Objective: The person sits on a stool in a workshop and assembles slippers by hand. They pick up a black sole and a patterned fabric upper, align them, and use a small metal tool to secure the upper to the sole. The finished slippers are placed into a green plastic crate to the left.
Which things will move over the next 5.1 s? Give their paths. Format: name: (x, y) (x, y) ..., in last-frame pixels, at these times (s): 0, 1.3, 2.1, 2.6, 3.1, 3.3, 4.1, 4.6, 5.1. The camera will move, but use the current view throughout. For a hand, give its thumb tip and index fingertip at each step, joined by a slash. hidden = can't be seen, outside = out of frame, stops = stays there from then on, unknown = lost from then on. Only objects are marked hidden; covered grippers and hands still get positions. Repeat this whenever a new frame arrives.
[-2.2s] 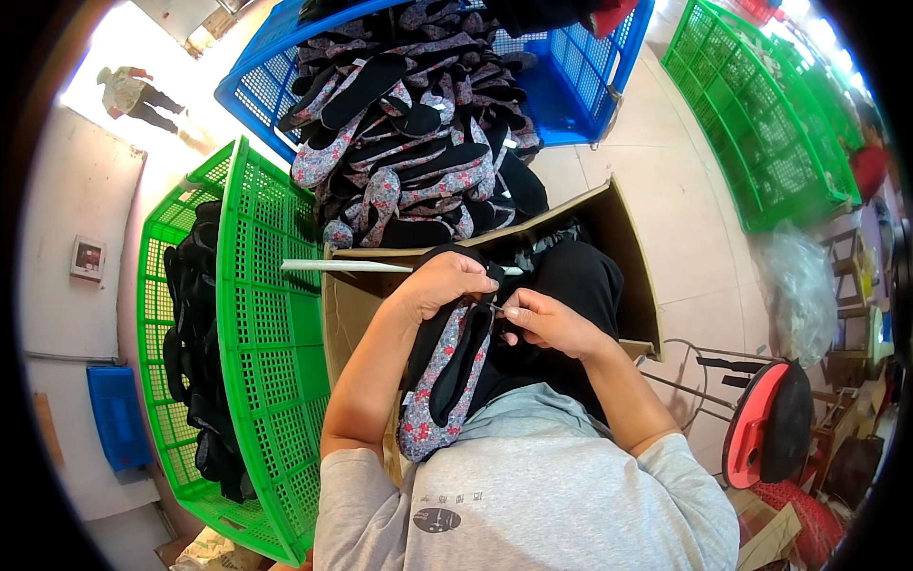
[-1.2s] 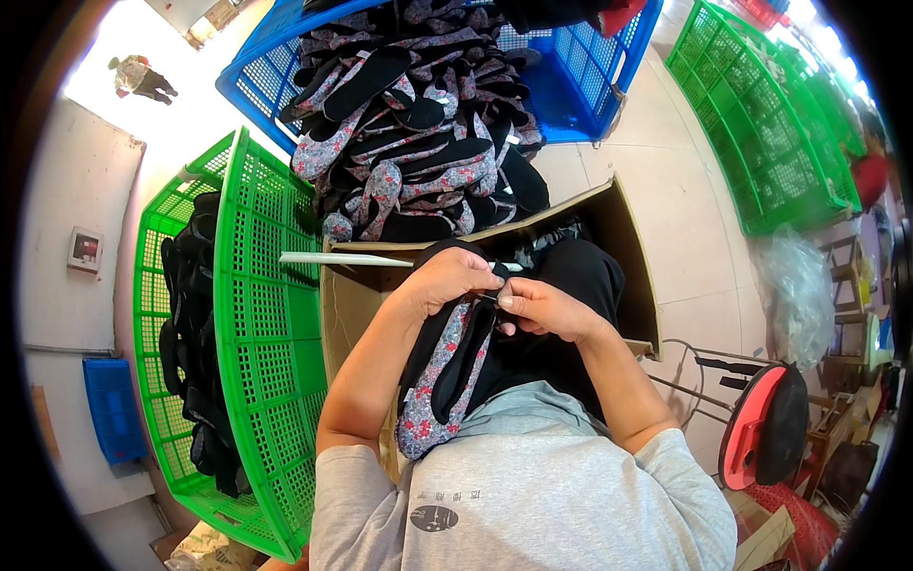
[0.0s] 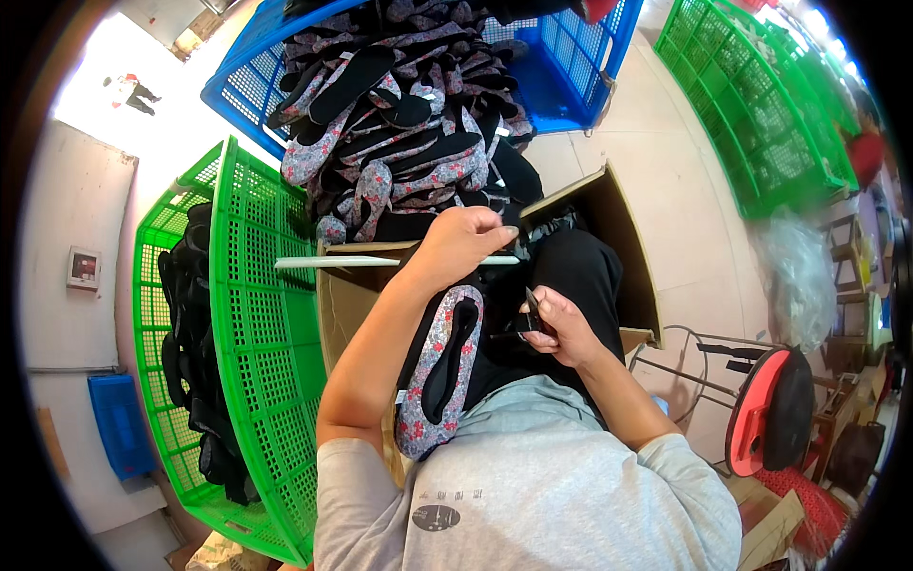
floral fabric slipper with black sole: (441, 370) (444, 368) (450, 366) (468, 345) (470, 350) (467, 366) (477, 372) (474, 374) (469, 366)
small metal thread snips: (534, 310) (536, 251) (477, 296) (488, 259) (500, 285) (499, 306) (493, 310) (509, 313) (504, 326)
left hand: (508, 235)/(499, 245) (434, 317)/(425, 306) (450, 311)/(443, 300) (456, 296)/(454, 286) (457, 312)/(463, 277) (453, 345)/(468, 312) (470, 360)/(490, 346) (461, 303)/(455, 331) (476, 316)/(470, 312)
right hand: (545, 298)/(527, 310) (530, 263)/(521, 256) (465, 316)/(475, 273) (490, 279)/(484, 245) (500, 298)/(488, 281) (509, 322)/(489, 311) (474, 333)/(467, 330) (489, 320)/(487, 324) (481, 340)/(492, 338)

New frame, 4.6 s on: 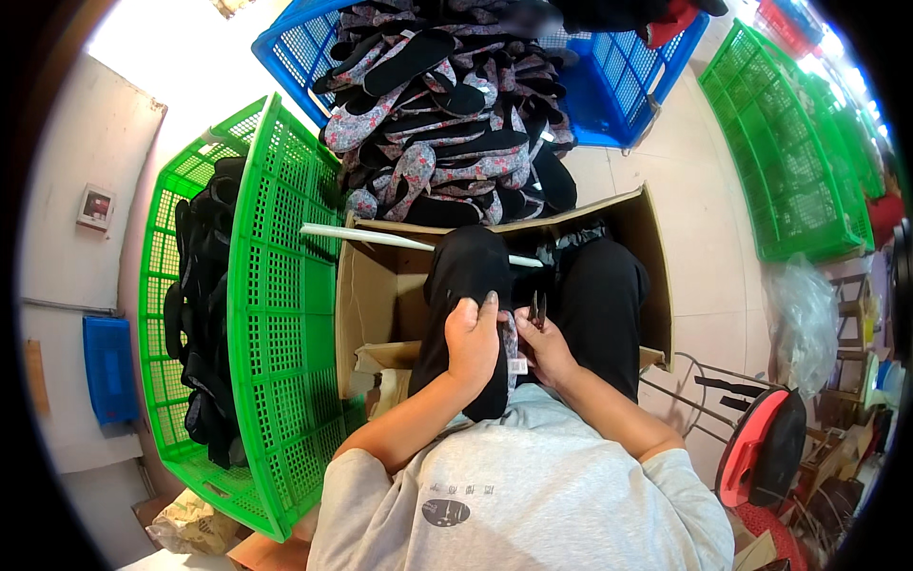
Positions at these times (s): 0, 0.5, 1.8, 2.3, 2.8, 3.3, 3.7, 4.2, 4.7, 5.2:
floral fabric slipper with black sole: (492, 368) (488, 360) (479, 350) (479, 348) (476, 351) stops
small metal thread snips: (538, 313) (529, 325) (509, 288) (508, 286) (519, 295) (507, 301) (500, 301) (493, 293) stops
left hand: (494, 296)/(484, 322) (507, 310)/(501, 306) (503, 270)/(496, 265) (506, 266)/(500, 264) (513, 214)/(518, 210) (465, 295)/(461, 277) (468, 307)/(468, 304) (471, 295)/(465, 289) stops
right hand: (518, 317)/(514, 320) (506, 336)/(516, 335) (515, 295)/(522, 290) (512, 292)/(519, 291) (520, 298)/(519, 298) (512, 301)/(506, 302) (509, 301)/(499, 304) (504, 292)/(509, 300) (498, 292)/(506, 297) (495, 290)/(503, 295)

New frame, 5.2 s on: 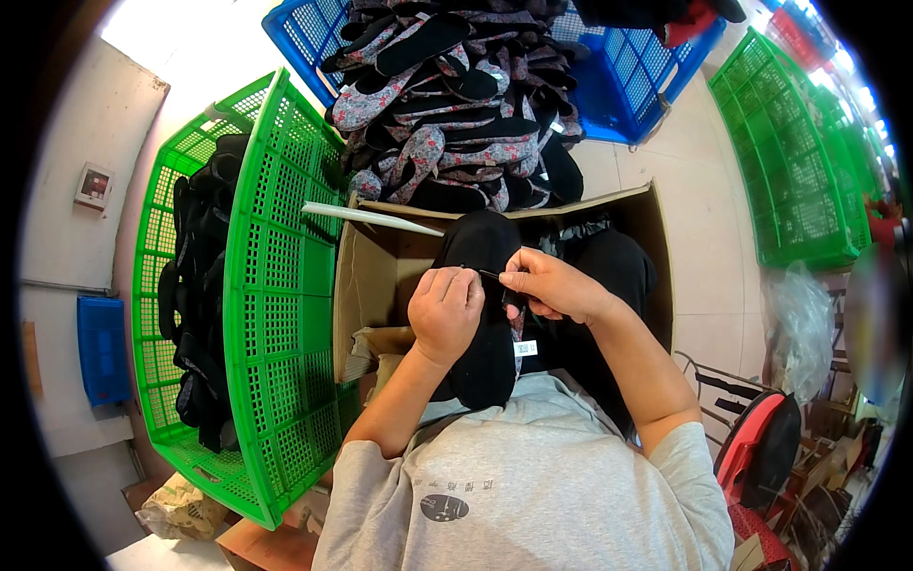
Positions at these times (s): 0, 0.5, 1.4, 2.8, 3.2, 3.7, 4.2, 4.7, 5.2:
small metal thread snips: (495, 276) (517, 283) (521, 287) (513, 300) stops
left hand: (471, 280)/(472, 277) (405, 267)/(403, 262) (445, 276)/(436, 259) (435, 297)/(422, 297) (436, 295)/(424, 296) (437, 296)/(426, 296) (436, 296)/(425, 294) (429, 311)/(419, 307) (434, 307)/(427, 307)
right hand: (504, 277)/(511, 281) (531, 286)/(527, 286) (502, 304)/(507, 286) (499, 319)/(511, 306) (499, 317)/(510, 306) (498, 319)/(509, 306) (499, 317)/(511, 307) (501, 325)/(512, 313) (499, 317)/(509, 307)

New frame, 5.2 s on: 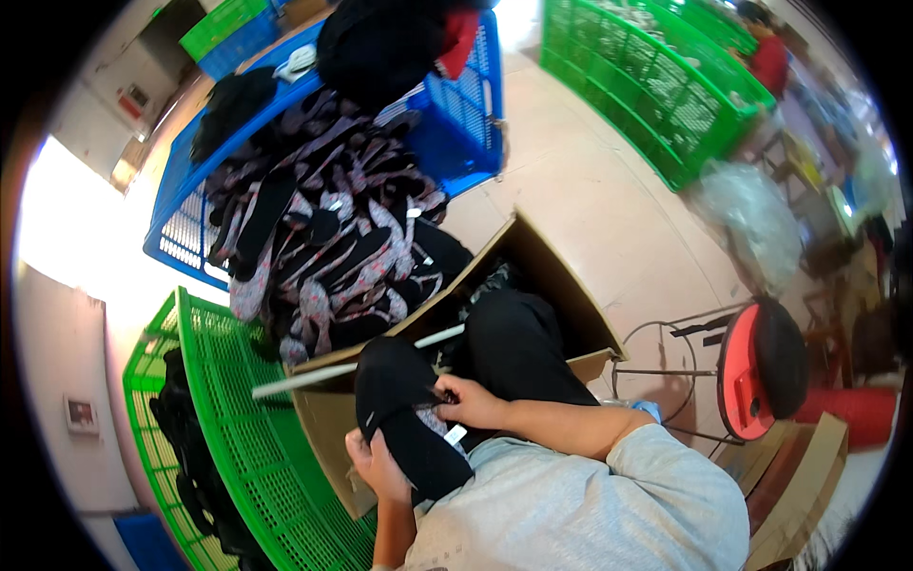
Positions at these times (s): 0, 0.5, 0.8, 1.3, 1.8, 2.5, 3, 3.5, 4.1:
floral fabric slipper with black sole: (422, 451) (389, 423) (356, 407) (377, 411) (379, 421) (390, 418) (388, 426) stops
small metal thread snips: (442, 397) (445, 390) (444, 392) (457, 381) (450, 390) (462, 347) (455, 393) (445, 413) (469, 366)
left hand: (378, 432)/(372, 434) (362, 422)/(359, 426) (321, 411)/(323, 413) (378, 414)/(375, 415) (400, 420)/(389, 436) (399, 417)/(390, 429) (390, 429)/(385, 434) (395, 437)/(389, 427) (392, 430)/(385, 436)
right hand: (436, 413)/(439, 401) (439, 396)/(443, 392) (443, 415)/(429, 390) (445, 399)/(442, 390) (436, 409)/(429, 385) (446, 360)/(451, 364) (463, 377)/(459, 386) (451, 415)/(446, 413) (465, 376)/(460, 372)

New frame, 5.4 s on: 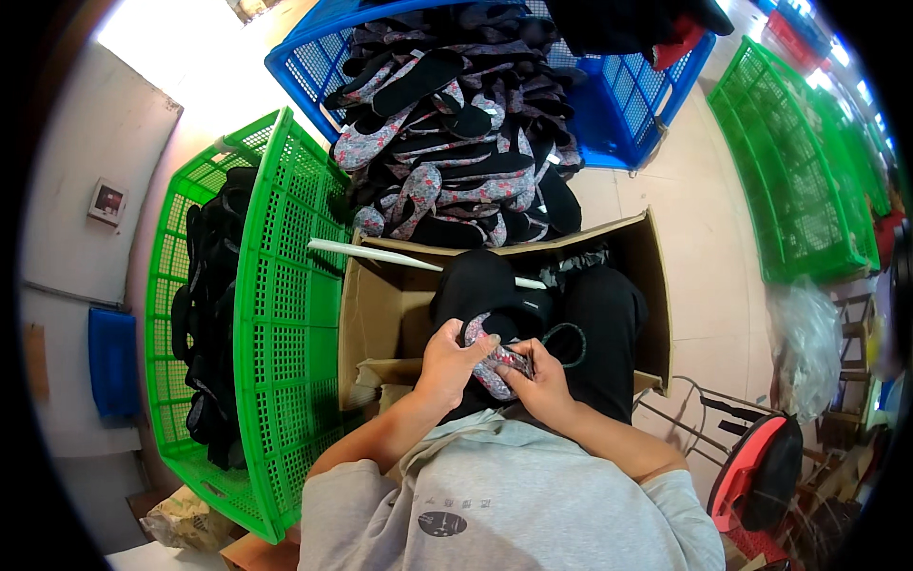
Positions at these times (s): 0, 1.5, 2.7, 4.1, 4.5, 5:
floral fabric slipper with black sole: (494, 347) (475, 331) (469, 337) (467, 309) (444, 341) (405, 328)
small metal thread snips: (522, 364) (494, 309) (530, 309) (501, 335) (528, 330) (592, 301)
left hand: (492, 337)/(474, 338) (472, 351)/(458, 349) (471, 356)/(467, 331) (421, 309)/(426, 298) (373, 313)/(390, 267) (333, 303)/(321, 273)
right hand: (498, 370)/(508, 356) (476, 308)/(485, 307) (504, 330)/(514, 302) (498, 345)/(494, 331) (510, 361)/(505, 345) (568, 314)/(562, 305)

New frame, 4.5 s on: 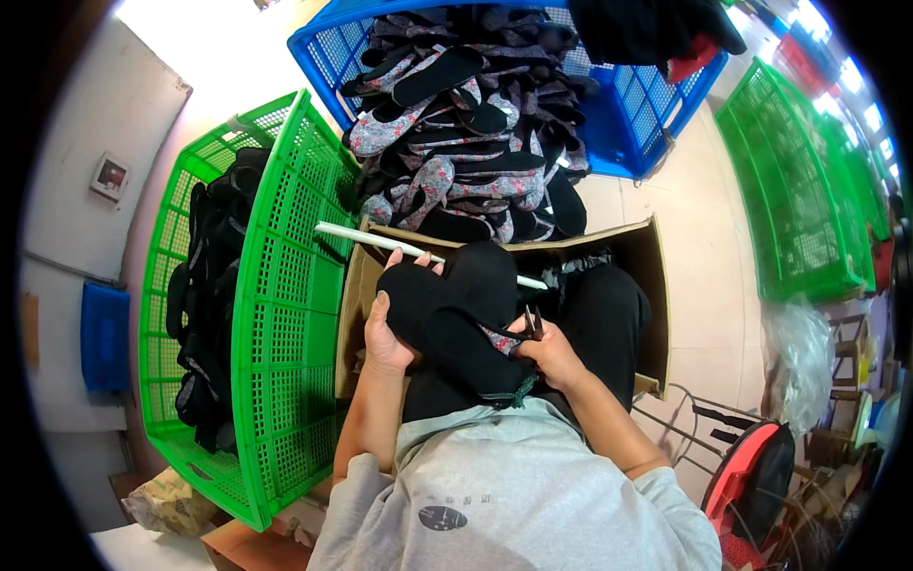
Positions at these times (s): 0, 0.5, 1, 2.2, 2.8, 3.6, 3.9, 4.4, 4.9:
floral fabric slipper with black sole: (451, 328) (413, 313) (425, 332) hidden hidden hidden hidden hidden hidden
small metal thread snips: (534, 324) (599, 297) (518, 357) (590, 317) (587, 319) (575, 322) (574, 316) (573, 318) (594, 315)
left hand: (384, 294)/(403, 251) (343, 281)/(332, 252) (379, 282)/(362, 256) (401, 413)/(400, 401) (412, 496)/(418, 494) (408, 421)/(407, 416) (408, 451)/(414, 448) (248, 243)/(251, 235) (249, 244)/(238, 233)
right hand: (514, 354)/(510, 337) (575, 309)/(569, 300) (508, 379)/(505, 355) (573, 313)/(566, 309) (568, 319)/(559, 316) (554, 319)/(548, 318) (553, 315)/(548, 312) (555, 318)/(551, 316) (588, 324)/(577, 309)

